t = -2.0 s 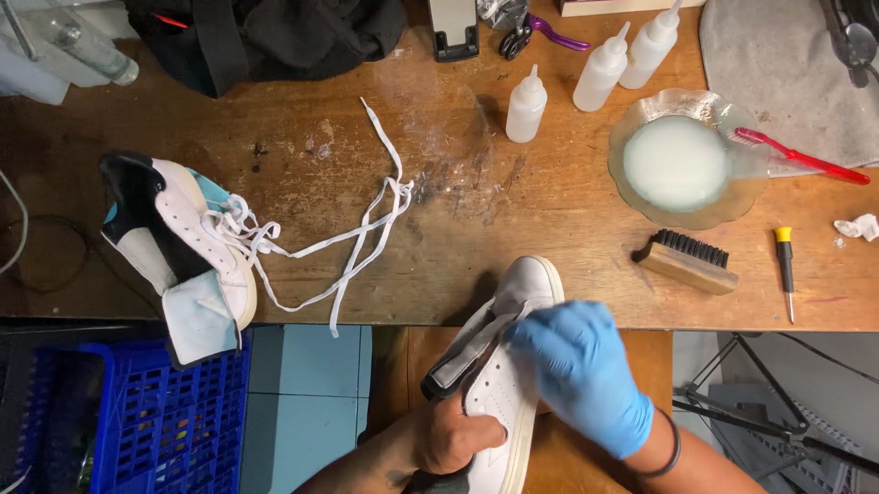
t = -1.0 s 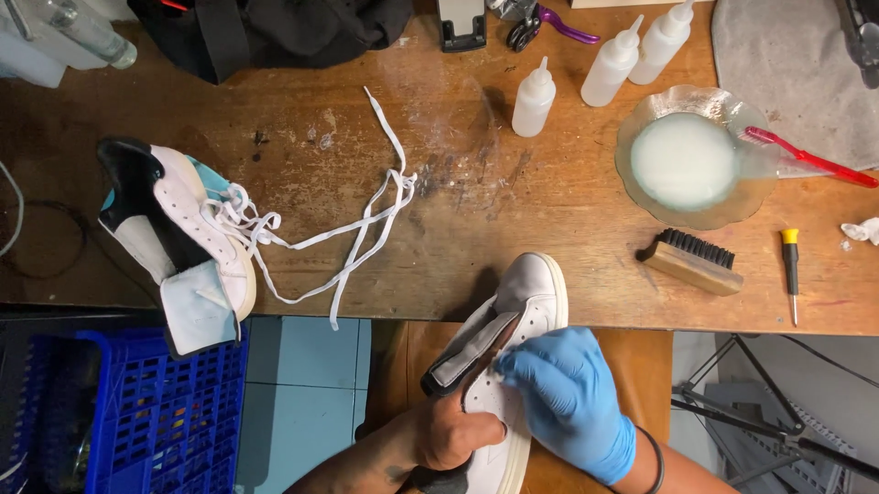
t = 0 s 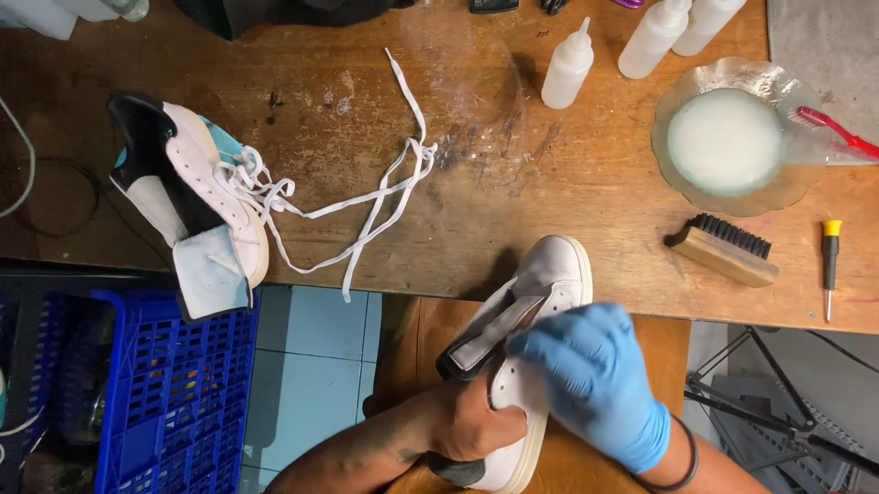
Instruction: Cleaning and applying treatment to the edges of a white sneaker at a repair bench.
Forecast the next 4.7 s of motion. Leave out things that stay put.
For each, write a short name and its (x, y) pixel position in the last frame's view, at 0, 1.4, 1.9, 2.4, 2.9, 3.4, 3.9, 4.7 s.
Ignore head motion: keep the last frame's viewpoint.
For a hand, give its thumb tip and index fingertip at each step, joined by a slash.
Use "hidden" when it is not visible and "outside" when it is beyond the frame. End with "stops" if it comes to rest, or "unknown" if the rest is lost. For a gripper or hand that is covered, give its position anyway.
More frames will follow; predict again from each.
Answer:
white unlaced sneaker: (514, 362) (516, 363) (517, 360) (518, 357) (493, 353) (502, 351) (499, 351) (531, 346)
small white cotton wad: hidden hidden hidden hidden (536, 278) (536, 298) (569, 272) hidden
left hand: (522, 393)/(568, 370) (520, 411)/(578, 324) unknown
right hand: (532, 350)/(515, 345) (541, 329)/(529, 325) (561, 289)/(549, 286) (555, 297)/(532, 294) (558, 283)/(552, 278) (571, 300)/(536, 303) (587, 272)/(575, 271) (611, 279)/(583, 279)

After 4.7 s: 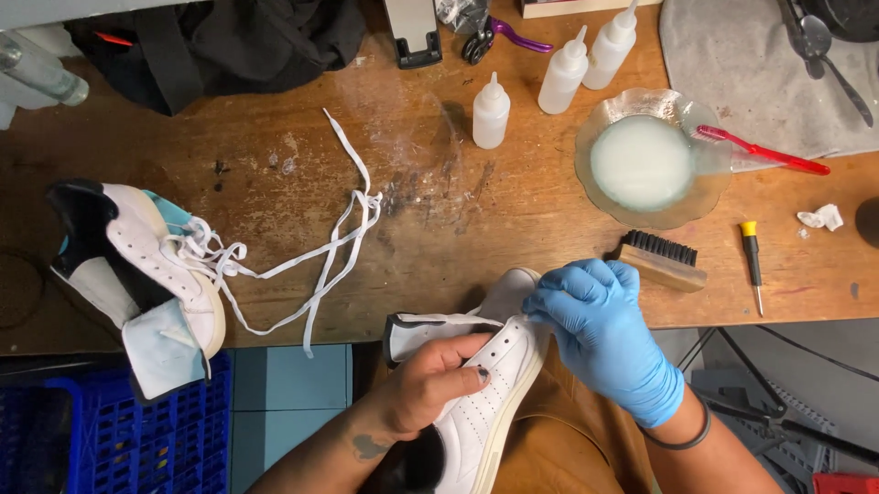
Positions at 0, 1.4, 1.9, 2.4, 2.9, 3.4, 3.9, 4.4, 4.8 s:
white unlaced sneaker: (483, 384) (471, 387) (474, 388) (477, 387) (475, 382) (485, 384) (488, 384) (491, 378) (468, 363)
small white cotton wad: hidden hidden (522, 317) (520, 329) (519, 340) (527, 341) (535, 342) (564, 335) (514, 288)
left hand: (486, 379)/(519, 363) (469, 368)/(503, 339) (468, 371)/(500, 340) (471, 373)/(500, 337) (470, 369)/(502, 332) (483, 376)/(514, 342) (485, 378)/(516, 345) (472, 404)/(501, 368) (464, 343)/(496, 309)
right hand: (552, 307)/(526, 311) (538, 359)/(507, 365) (562, 312)/(525, 327) (548, 338)/(523, 353) (547, 331)/(521, 343) (543, 314)/(535, 312) (562, 331)/(538, 340) (586, 329)/(579, 332) (527, 297)/(520, 289)

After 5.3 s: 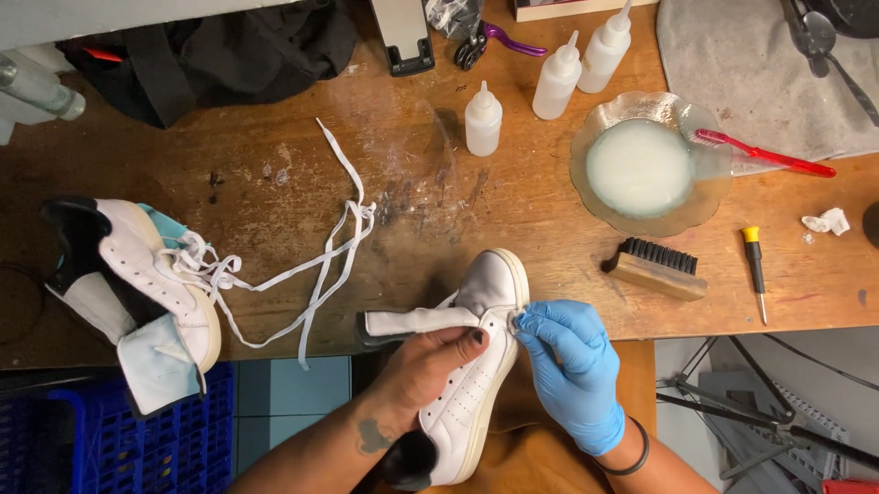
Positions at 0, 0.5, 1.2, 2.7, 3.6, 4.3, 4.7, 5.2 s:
white unlaced sneaker: (470, 368) (489, 371) (487, 375) (479, 373) (471, 372) (429, 373) (439, 379) (473, 305)
small white cotton wad: (514, 322) (533, 340) hidden (544, 335) hidden (626, 382) (615, 352) (594, 355)
left hand: (481, 337)/(496, 330) (509, 346)/(529, 324) (509, 350)/(534, 342) (486, 341)/(505, 334) (471, 340)/(490, 338) (441, 430)/(466, 393) (429, 415)/(430, 399) (463, 358)/(472, 367)
right hand: (522, 330)/(523, 325) (555, 332)/(540, 332) (545, 331)/(517, 325) (547, 339)/(545, 341) (514, 375)/(495, 373) (630, 384)/(619, 387) (622, 347)/(616, 346) (602, 350)/(603, 337)

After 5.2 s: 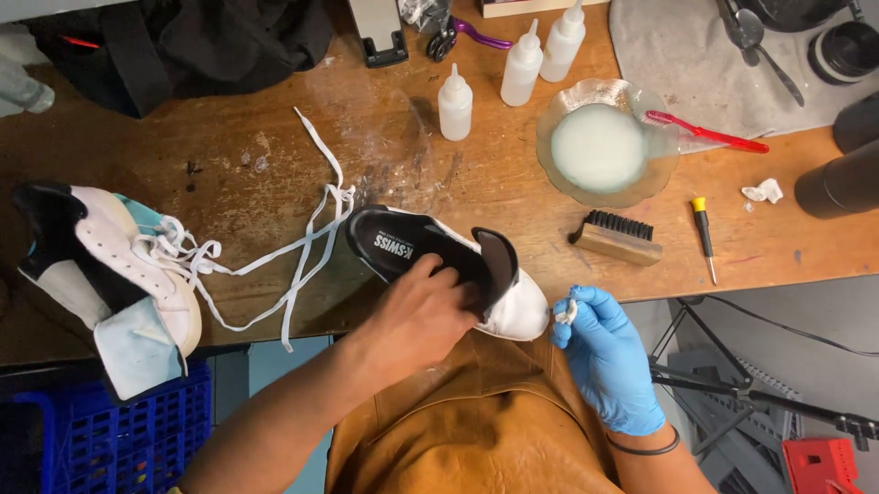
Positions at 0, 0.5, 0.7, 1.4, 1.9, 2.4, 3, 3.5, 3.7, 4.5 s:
white unlaced sneaker: (453, 272) (453, 267) (453, 270) (440, 261) stops
small white cotton wad: (566, 313) (544, 324) (536, 318) (479, 292) hidden hidden (459, 308) (456, 305) (455, 305) hidden
left hand: (445, 321)/(454, 330) (468, 282)/(479, 273) (450, 293)/(466, 257) (439, 295)/(461, 282) (439, 310)/(473, 296) (435, 310)/(469, 308) (439, 317)/(478, 297) (432, 317)/(469, 290) (437, 317)/(478, 302) (432, 306)/(471, 289)
right hand: (574, 307)/(574, 295) (539, 331)/(538, 313) (538, 324)/(542, 316) (483, 310)/(485, 294) (485, 312)/(471, 303) (482, 316)/(461, 313) (477, 300)/(469, 295) (474, 300)/(474, 291) (474, 302)/(467, 290) (487, 302)/(468, 296)

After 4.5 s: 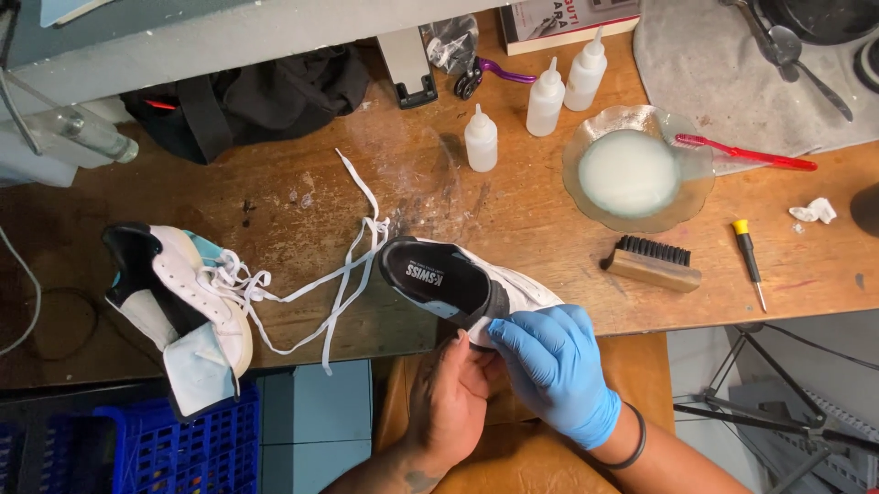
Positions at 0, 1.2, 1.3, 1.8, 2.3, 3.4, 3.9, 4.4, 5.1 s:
white unlaced sneaker: (468, 290) (484, 296) (486, 296) (465, 333) (488, 331) (491, 343) stops
small white cotton wad: hidden hidden hidden (524, 301) hidden (537, 343) (508, 385) (522, 347) (503, 380)
left hand: (457, 335)/(495, 319) (490, 273)/(439, 273) (476, 289)/(429, 288) (467, 361)/(490, 348) (473, 351)/(506, 315) (472, 397)/(491, 338) (471, 406)/(506, 345) (470, 406)/(501, 330) (459, 413)/(509, 337)
right hand: (510, 332)/(490, 326) (536, 353)/(531, 343) (541, 351)/(537, 343) (533, 301)/(532, 302) (532, 351)/(516, 356) (558, 358)/(534, 361) (538, 383)/(514, 380) (540, 360)/(519, 362) (533, 374)/(508, 377)

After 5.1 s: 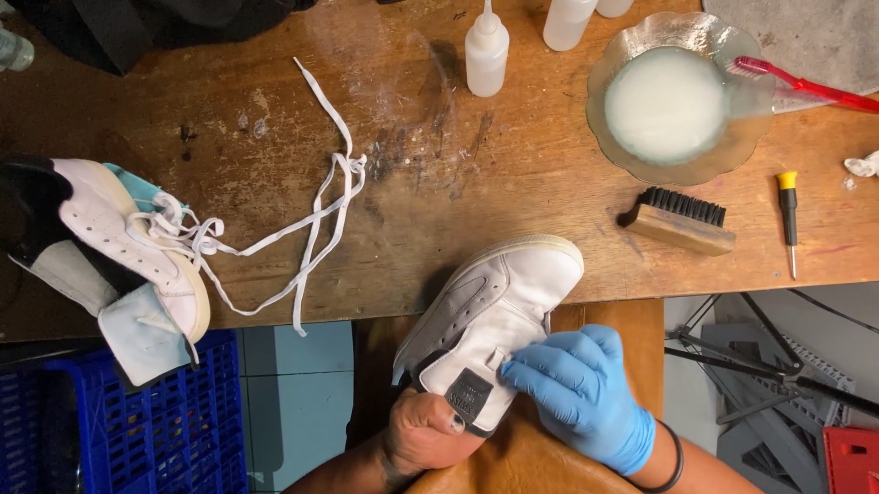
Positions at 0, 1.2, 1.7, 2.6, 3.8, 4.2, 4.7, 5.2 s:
small white cotton wad: (504, 364) (527, 327) (521, 315) hidden hidden hidden hidden hidden
left hand: (455, 414)/(515, 319) (471, 352)/(512, 304) (451, 321)/(515, 299) (469, 381)/(522, 319) (463, 392)/(522, 315) (459, 395)/(518, 307) (457, 399)/(516, 317) (457, 401)/(518, 320)
right hand: (539, 358)/(511, 361) (557, 332)/(527, 327) (537, 325)/(522, 317) (551, 330)/(534, 323) (576, 350)/(546, 343) (559, 341)/(544, 340) (519, 343)/(516, 342) (503, 366)/(489, 341)

